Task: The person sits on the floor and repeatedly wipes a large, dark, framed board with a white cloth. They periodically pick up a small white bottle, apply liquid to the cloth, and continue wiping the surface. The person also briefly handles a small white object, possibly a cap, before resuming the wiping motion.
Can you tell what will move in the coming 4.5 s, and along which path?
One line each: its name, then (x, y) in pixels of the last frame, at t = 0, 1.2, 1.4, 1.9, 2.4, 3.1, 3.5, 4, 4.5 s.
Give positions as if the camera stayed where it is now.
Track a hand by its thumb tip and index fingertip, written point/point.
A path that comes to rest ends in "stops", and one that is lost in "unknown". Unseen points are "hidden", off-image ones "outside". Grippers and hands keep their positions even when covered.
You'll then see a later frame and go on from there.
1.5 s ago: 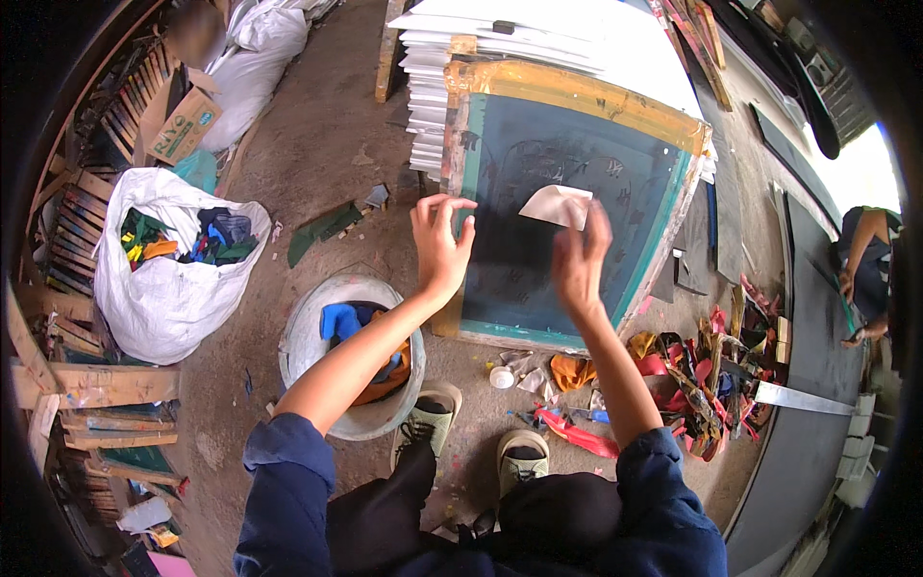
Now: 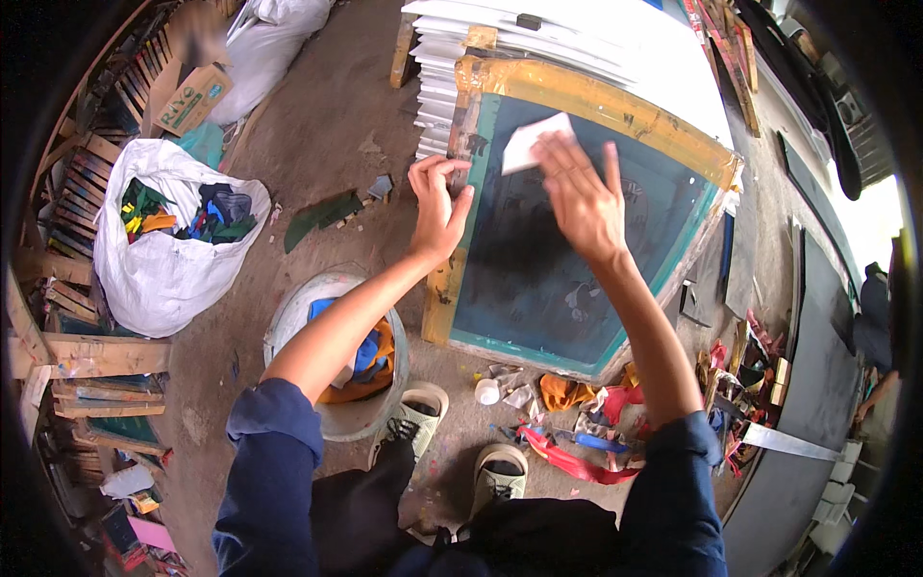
white wiping cloth: (537, 143) (568, 192) (539, 239) (558, 233) (497, 209) (554, 210) (554, 288) (533, 338) (481, 404)
right hand: (535, 210)/(522, 180) (583, 240)/(567, 217) (575, 256)/(556, 238) (585, 254)/(573, 228) (537, 231)/(521, 201) (554, 271)/(550, 238) (552, 331)/(544, 303) (553, 372)/(547, 339) (520, 443)/(502, 407)

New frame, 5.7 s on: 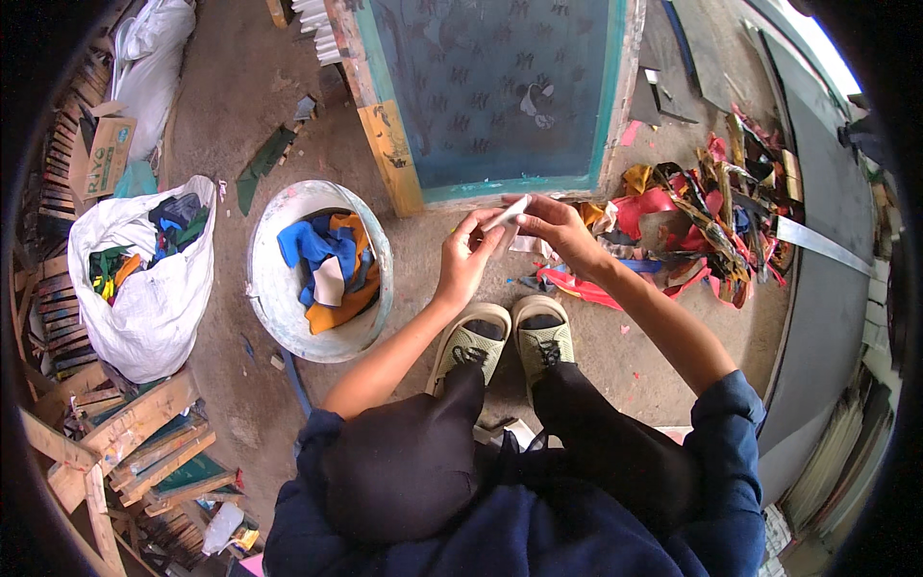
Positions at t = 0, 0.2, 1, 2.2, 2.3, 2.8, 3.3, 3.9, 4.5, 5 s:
white wiping cloth: (508, 215) (528, 208) (524, 221) (460, 108) (446, 144) (434, 138) (423, 73) (419, 17) (467, 104) (466, 102)
small white plastic bottle: (486, 245) (486, 245) (497, 239) (464, 248) stops
left hand: (500, 230)/(498, 216) (500, 247)/(481, 214) (509, 251)/(490, 227) (468, 228)/(452, 199) (446, 213)/(432, 190) (397, 152)/(372, 127) stops
right hand: (517, 219)/(505, 201) (530, 214)/(525, 212) (526, 219)/(521, 212) (484, 149)/(453, 132) (483, 163)/(447, 149) (473, 160)/(431, 145) (467, 102)/(425, 91) (454, 61)/(418, 41) (506, 138)/(461, 127) (499, 152)/(461, 126)

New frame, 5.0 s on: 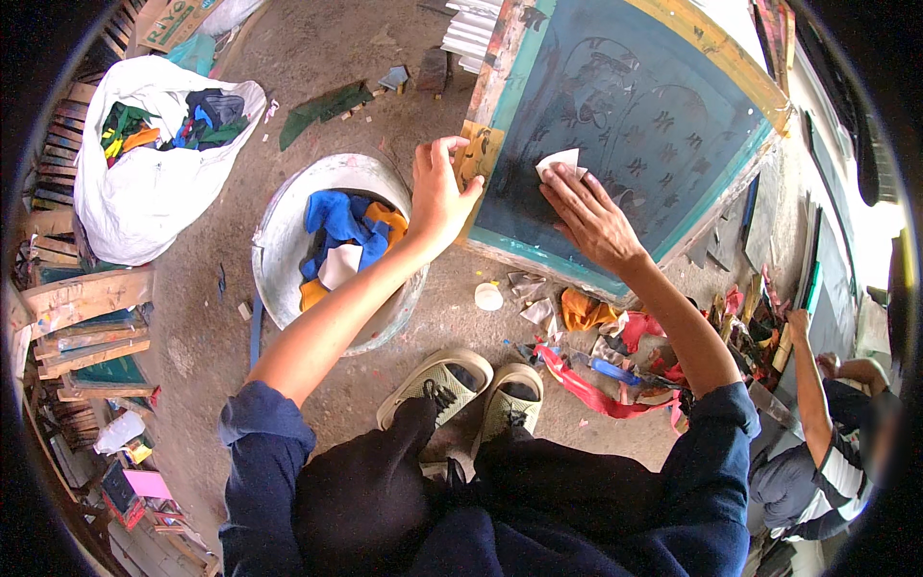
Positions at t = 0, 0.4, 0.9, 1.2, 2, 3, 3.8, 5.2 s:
white wiping cloth: (560, 164) (532, 172) (540, 157) (535, 207) (549, 210) (621, 147) (575, 171) (584, 64)
left hand: (478, 180)/(461, 143) (481, 180)/(473, 151) (481, 178)/(473, 150) (486, 185)/(480, 154) unknown
right hand: (562, 224)/(545, 185) (539, 229)/(515, 197) (544, 213)/(520, 187) (552, 244)/(529, 219) (570, 240)/(555, 214) (611, 200)/(594, 167) (598, 211)/(584, 185) (572, 124)/(555, 89)

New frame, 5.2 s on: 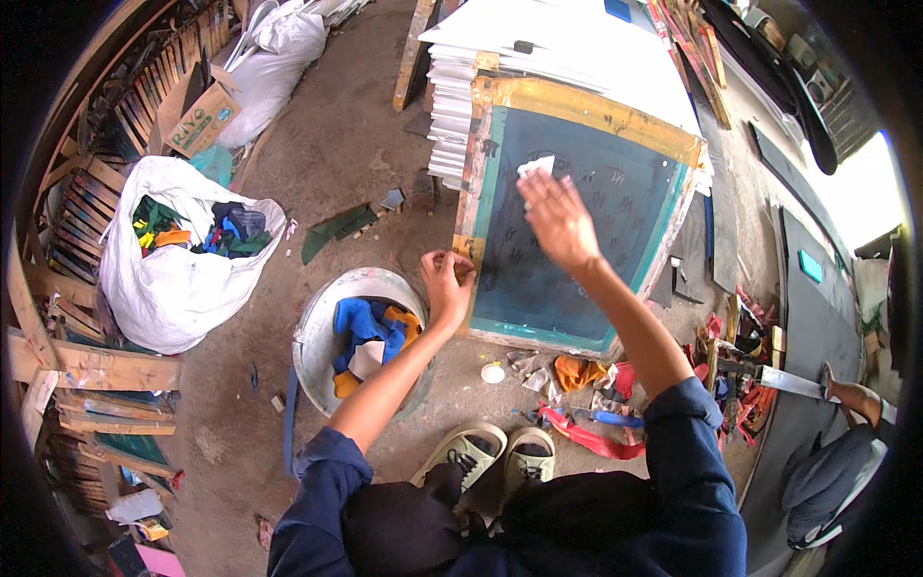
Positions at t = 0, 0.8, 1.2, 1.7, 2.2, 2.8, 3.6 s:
white wiping cloth: (537, 170) (532, 288) (561, 273) (511, 313) (531, 304) (552, 235) (601, 379)
left hand: (473, 273)/(466, 263) (488, 284)/(470, 263) (485, 283)/(467, 264) (489, 285)/(473, 264) (490, 294)/(478, 260) (486, 291)/(475, 259) (549, 382)/(556, 348)
right hand: (536, 221)/(519, 197) (550, 305)/(534, 285) (562, 315)/(548, 294) (534, 319)/(509, 306) (555, 330)/(531, 310) (563, 271)/(549, 244) (613, 382)/(622, 352)

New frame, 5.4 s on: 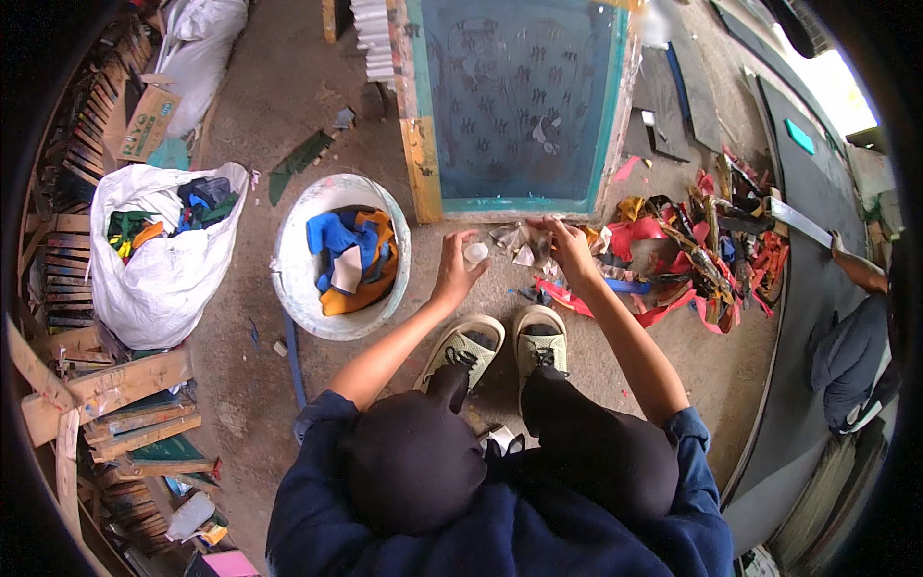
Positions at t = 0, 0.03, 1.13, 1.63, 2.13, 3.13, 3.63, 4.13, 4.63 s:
white wiping cloth: (538, 224) (537, 224) (505, 253) (515, 241) (617, 36) (510, 61) (528, 54) (528, 37) (539, 35)
small white plastic bottle: (476, 252) (476, 252) (494, 255) (480, 252) (471, 255) stops
left hand: (490, 262)/(474, 233) (491, 262)/(474, 233) (488, 269)/(479, 254) (489, 264)/(484, 241) (476, 193)/(469, 165) (428, 80)/(401, 66) stops
right hand: (544, 224)/(531, 223) (544, 223)/(532, 222) (509, 254)/(501, 244) (527, 239)/(520, 230) (631, 38)/(626, 23) (521, 111)/(507, 65) (530, 103)/(528, 53) (538, 65)/(534, 24) (549, 63)/(539, 30)

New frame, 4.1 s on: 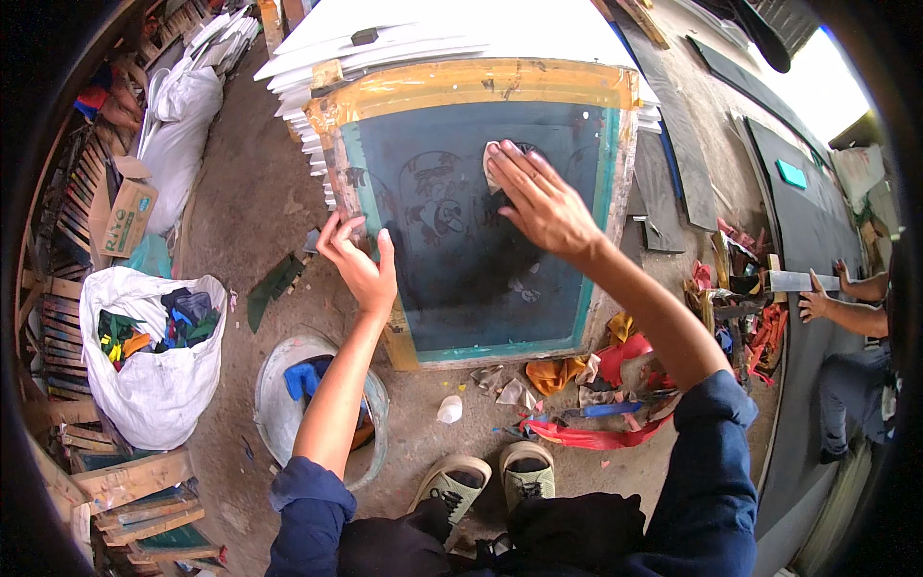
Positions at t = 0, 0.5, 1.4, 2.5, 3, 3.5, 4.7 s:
white wiping cloth: (493, 164) (507, 158) (531, 121) (538, 128) (532, 112) (539, 155) (557, 176)
right hand: (507, 199)/(499, 149) (520, 193)/(506, 152) (530, 169)/(513, 137) (545, 163)/(534, 121) (532, 148)/(527, 105) (536, 196)/(535, 156) (564, 212)/(554, 175)

